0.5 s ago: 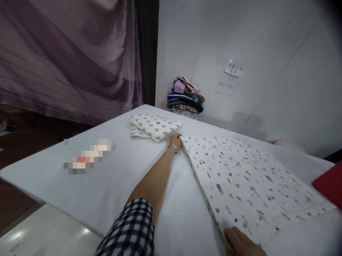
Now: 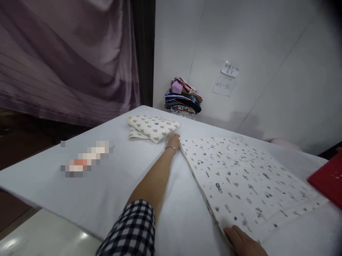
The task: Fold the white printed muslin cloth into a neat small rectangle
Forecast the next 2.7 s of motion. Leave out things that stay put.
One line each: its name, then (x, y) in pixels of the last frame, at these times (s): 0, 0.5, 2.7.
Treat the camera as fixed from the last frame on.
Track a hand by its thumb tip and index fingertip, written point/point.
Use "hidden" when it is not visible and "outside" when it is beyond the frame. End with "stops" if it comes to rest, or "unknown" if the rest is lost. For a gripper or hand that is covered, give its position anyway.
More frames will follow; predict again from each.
left hand: (177, 140)/(180, 137) (179, 142)/(176, 141) (181, 147)/(173, 138)

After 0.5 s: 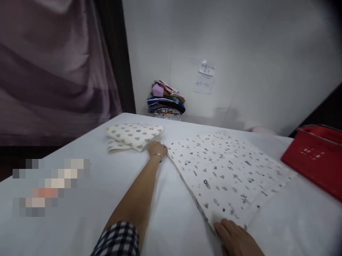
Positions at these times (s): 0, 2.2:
right hand: (230, 242)/(214, 232) outside/(210, 235)

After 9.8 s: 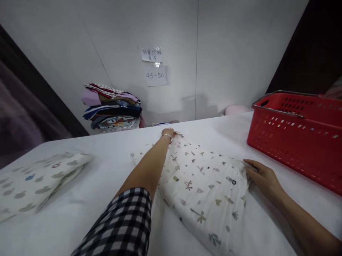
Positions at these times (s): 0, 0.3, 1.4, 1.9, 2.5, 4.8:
white printed muslin cloth: (200, 183) (199, 182) (197, 181) (195, 179) (197, 181) (183, 188)
left hand: (176, 128)/(175, 127) (164, 130)/(164, 131) (138, 153)/(137, 152) (137, 156)/(136, 153) (185, 208)/(186, 191) (154, 148)/(147, 138)
right hand: (246, 169)/(242, 162) (245, 171)/(242, 164) (243, 172)/(244, 162) (242, 173)/(245, 164) (244, 176)/(242, 164) (193, 141)/(191, 138)

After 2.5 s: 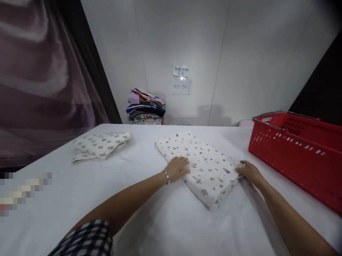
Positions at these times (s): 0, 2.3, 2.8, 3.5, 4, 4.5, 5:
white printed muslin cloth: (200, 164) (189, 170) (190, 162) (180, 182) (184, 185) (187, 165) (185, 163)
left hand: (190, 173)/(192, 166) (173, 138)/(169, 130) (178, 197)/(189, 179) (130, 173)/(140, 172) unknown
right hand: (237, 168)/(238, 162) (202, 139)/(201, 137) unknown

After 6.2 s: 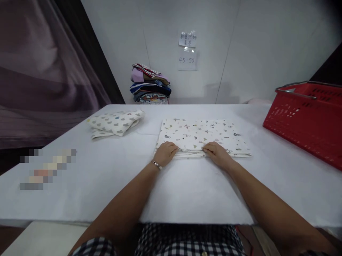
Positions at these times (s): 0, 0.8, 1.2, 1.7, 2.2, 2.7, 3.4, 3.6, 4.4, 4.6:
left hand: (178, 149)/(179, 150) (178, 152)/(179, 147) (176, 148)/(179, 146) (175, 148)/(177, 150) (175, 151)/(177, 151) (175, 154)/(178, 155) (177, 154)/(178, 157) stops

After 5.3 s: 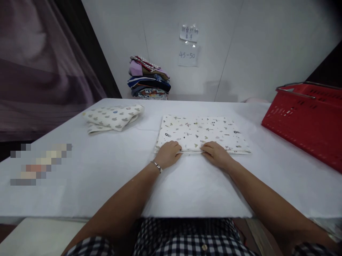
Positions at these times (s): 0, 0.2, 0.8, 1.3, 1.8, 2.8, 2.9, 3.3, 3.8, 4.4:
white printed muslin cloth: (202, 133) (202, 134) (201, 137) (201, 137) (200, 137) (201, 137) (201, 137) (201, 135) (193, 134) (194, 135)
left hand: (180, 153)/(180, 152) (181, 154)/(180, 153) (158, 142)/(152, 149) (157, 143)/(153, 151) (155, 146)/(152, 151) (155, 147)/(152, 152) (155, 147)/(152, 152) (160, 145)/(154, 150) (161, 144)/(155, 148) (161, 143)/(155, 147)
right hand: (203, 153)/(199, 150) (200, 154)/(196, 150) (198, 155)/(195, 152) (166, 152)/(166, 152) (161, 150)/(161, 152) (162, 152)/(162, 153) (161, 154)/(162, 155) (159, 155)/(161, 154) (199, 156)/(193, 150) (244, 146)/(251, 152)

